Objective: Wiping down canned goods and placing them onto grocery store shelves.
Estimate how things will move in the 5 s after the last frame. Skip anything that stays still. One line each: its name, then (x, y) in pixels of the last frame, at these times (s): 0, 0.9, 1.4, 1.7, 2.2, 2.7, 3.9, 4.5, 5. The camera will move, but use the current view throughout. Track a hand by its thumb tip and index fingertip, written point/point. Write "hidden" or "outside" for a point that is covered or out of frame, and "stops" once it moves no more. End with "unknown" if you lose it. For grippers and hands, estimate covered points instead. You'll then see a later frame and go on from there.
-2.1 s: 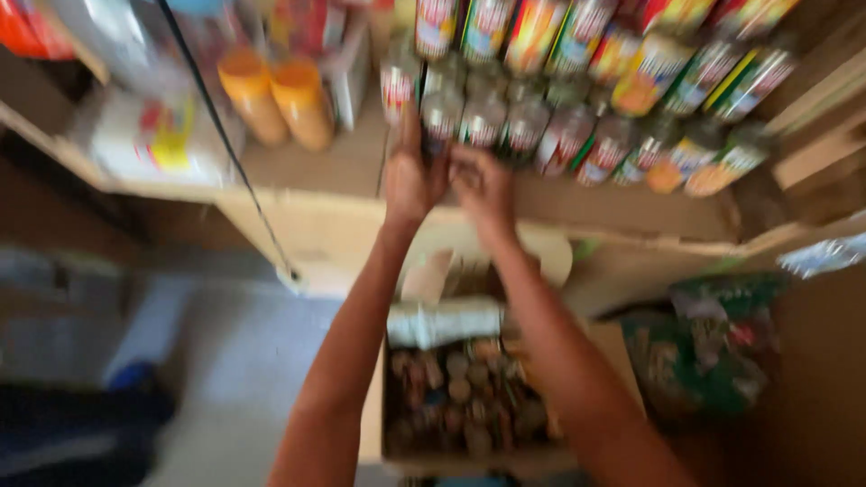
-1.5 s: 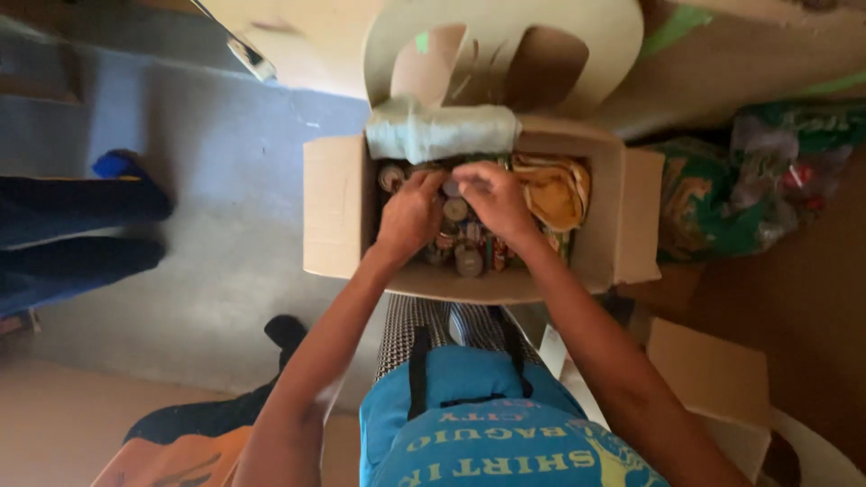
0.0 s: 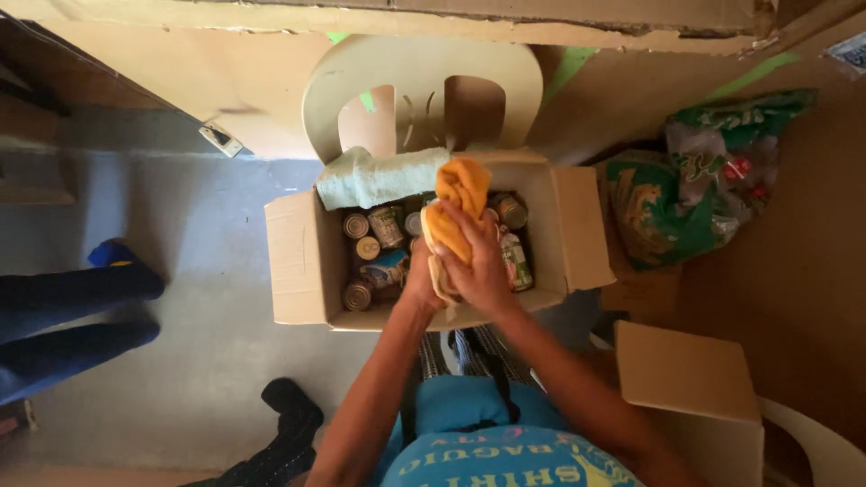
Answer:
orange cloth: (455, 210) (501, 220) (499, 226) (453, 242) (446, 228) (438, 208) (497, 222) (380, 235) (380, 235)
red Young's Town sardine can: hidden (454, 269) (463, 273) (458, 272) (451, 269) (445, 266) (387, 211) (238, 17) outside
left hand: (429, 220)/(449, 207) (431, 233)/(471, 235) (432, 230)/(476, 244) (442, 234)/(469, 221) (424, 214)/(453, 208) (422, 211)/(450, 202) (359, 203)/(352, 195) (250, 63)/outside outside
right hand: (437, 244)/(447, 203) (472, 210)/(478, 197) (508, 197)/(520, 175) (452, 226)/(460, 204) (433, 241)/(447, 214) (436, 239)/(433, 207) (465, 258)/(476, 213) (269, 72)/outside outside

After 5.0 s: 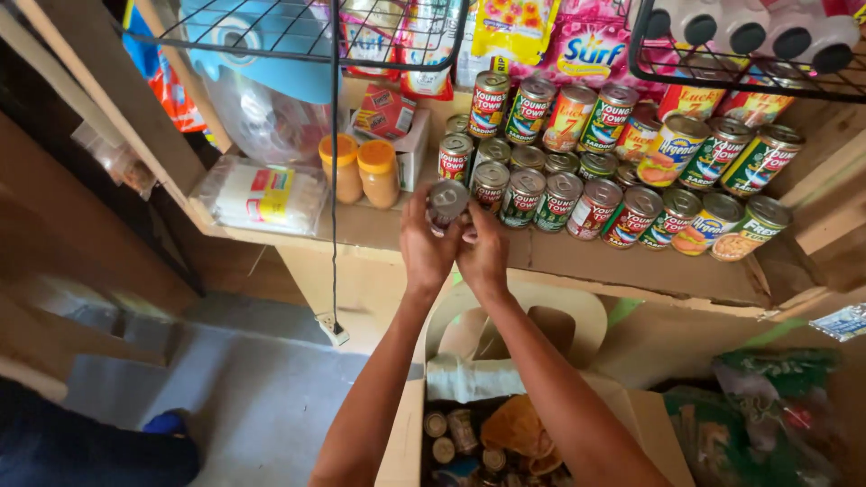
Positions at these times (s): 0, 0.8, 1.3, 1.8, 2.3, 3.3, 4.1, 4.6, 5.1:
orange cloth: (521, 433) (521, 433) (521, 433) (535, 428) (558, 446) (595, 432) (577, 437) (616, 437) (619, 463)
red Young's Town sardine can: (447, 206) (456, 185) stops
red Young's Town sardine can: hidden hidden hidden hidden outside (539, 481) (556, 479) (557, 468) (555, 455)
left hand: (463, 220)/(431, 183) (445, 232)/(423, 194) (481, 424)/(483, 410) outside outside outside/(546, 449) outside/(570, 475) outside/(562, 437) (579, 478)/(561, 429)
right hand: (456, 231)/(463, 196) (469, 257)/(462, 229) (492, 428)/(482, 418) (535, 479)/(526, 432) (563, 454)/(570, 455) (568, 476)/(557, 440) (573, 441)/(570, 431) (583, 445)/(586, 438) (575, 463)/(574, 457)

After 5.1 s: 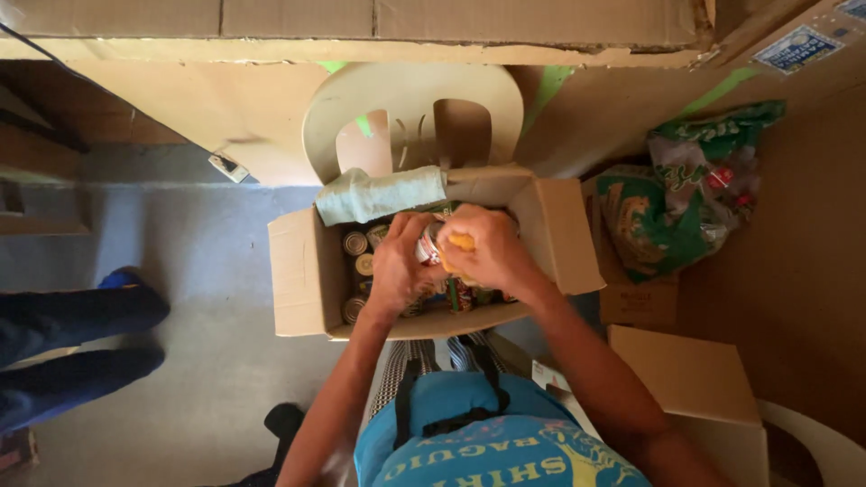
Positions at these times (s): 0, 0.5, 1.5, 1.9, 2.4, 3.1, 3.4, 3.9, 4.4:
orange cloth: (461, 249) (441, 214) (453, 216) (460, 196) (452, 236) (488, 237) stops
red Young's Town sardine can: (430, 245) (444, 248) (441, 255) (425, 241) (407, 225) (478, 86) outside outside outside
left hand: (455, 262)/(436, 219) (452, 256)/(442, 229) (420, 208)/(453, 202) (395, 202)/(431, 194) (395, 211)/(416, 204) (480, 136)/(432, 54) outside outside outside
right hand: (445, 250)/(445, 244) (463, 212)/(464, 207) (453, 214)/(450, 183) (425, 245)/(420, 230) (438, 231)/(435, 223) (488, 142)/(519, 80) outside outside outside

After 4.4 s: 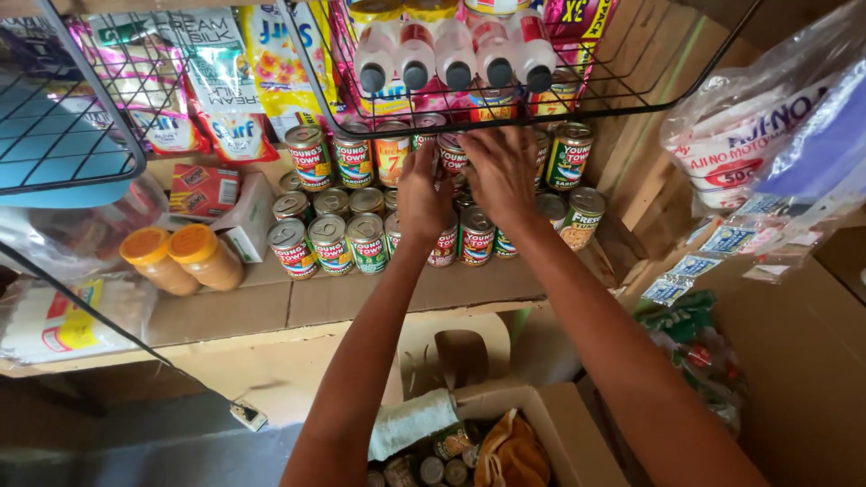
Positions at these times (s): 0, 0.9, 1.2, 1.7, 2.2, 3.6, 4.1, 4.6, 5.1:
orange cloth: (511, 453) (511, 453) (511, 453) (495, 452) (508, 445) (463, 437) (443, 466) (447, 448) (451, 415)
green Fresca can: hidden hidden hidden hidden (450, 428) (472, 486) outside outside (460, 470)
left hand: (446, 181)/(433, 139) (435, 343)/(434, 317) (450, 443)/(448, 419) (454, 452)/(454, 429) (456, 444)/(437, 417) outside/(473, 465) (431, 454)/(450, 452) (439, 451)/(462, 447) (433, 442)/(465, 443)
right hand: (466, 172)/(460, 137) (452, 336)/(442, 327) (466, 430)/(458, 415) (490, 469)/(479, 441) (517, 435)/(507, 428) (453, 428)/(455, 417) (433, 455)/(427, 430) (445, 431)/(444, 423) (452, 396)/(447, 388)

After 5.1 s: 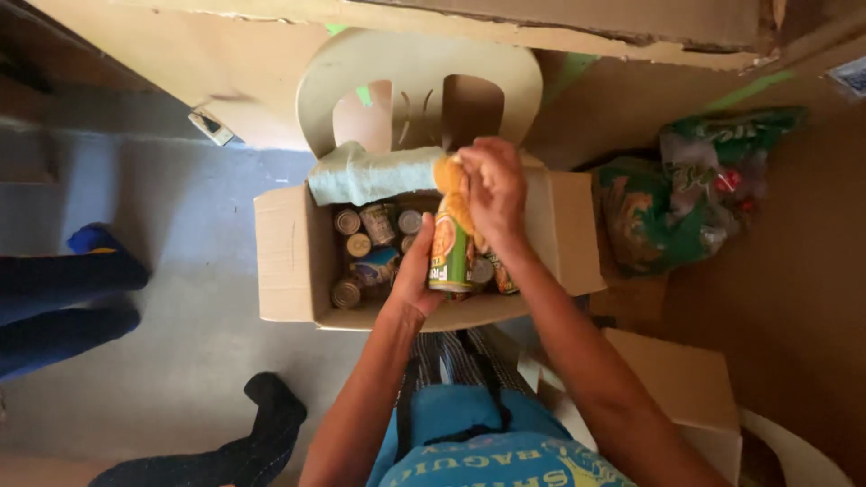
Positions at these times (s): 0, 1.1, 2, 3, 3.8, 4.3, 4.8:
orange cloth: (456, 193) (438, 245) (456, 288) (508, 229) stops
green Fresca can: (451, 252) (410, 243) (400, 229) (564, 22) outside outside hidden
left hand: (426, 217)/(464, 227) (384, 218)/(421, 208) (380, 210)/(401, 212) (526, 84)/outside outside outside (457, 30)/outside
right hand: (465, 173)/(461, 160) (431, 241)/(428, 236) (439, 256)/(448, 252) (558, 92)/(602, 12) outside outside (482, 12)/outside

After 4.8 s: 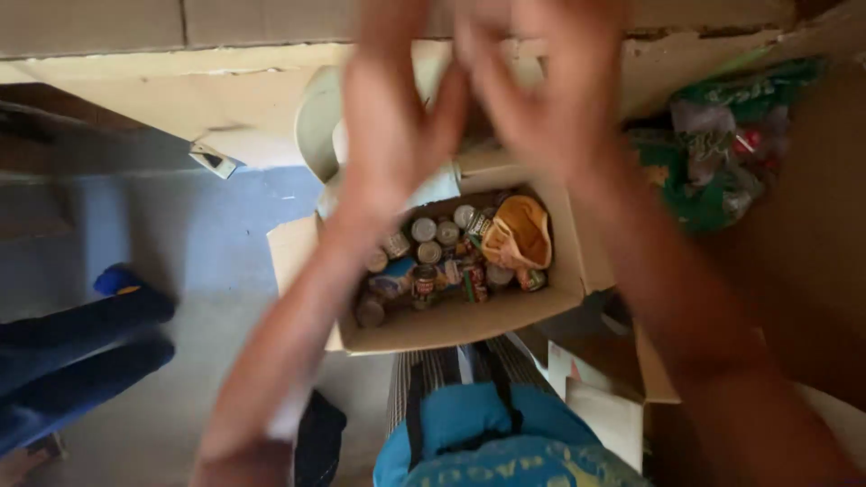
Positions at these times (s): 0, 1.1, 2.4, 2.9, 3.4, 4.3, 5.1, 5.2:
orange cloth: (518, 233) (539, 245) (470, 247) (470, 262) (466, 267) (453, 251) (490, 233) (473, 254)
green Fresca can: (475, 223) (486, 242) (479, 304) (479, 322) (473, 318) hidden (463, 262) (462, 281)
left hand: (457, 98)/(451, 42) (488, 258)/(477, 246) (477, 269)/(485, 250) (460, 251)/(484, 248) (453, 250)/(475, 242) (408, 236)/(456, 218) (437, 245)/(459, 229) (441, 245)/(466, 231)
right hand: (480, 83)/(467, 49) (547, 252)/(538, 226) (467, 248)/(481, 242) (471, 257)/(482, 245) (467, 254)/(479, 243) (455, 257)/(465, 235) (496, 212)/(496, 210) (472, 235)/(475, 222)

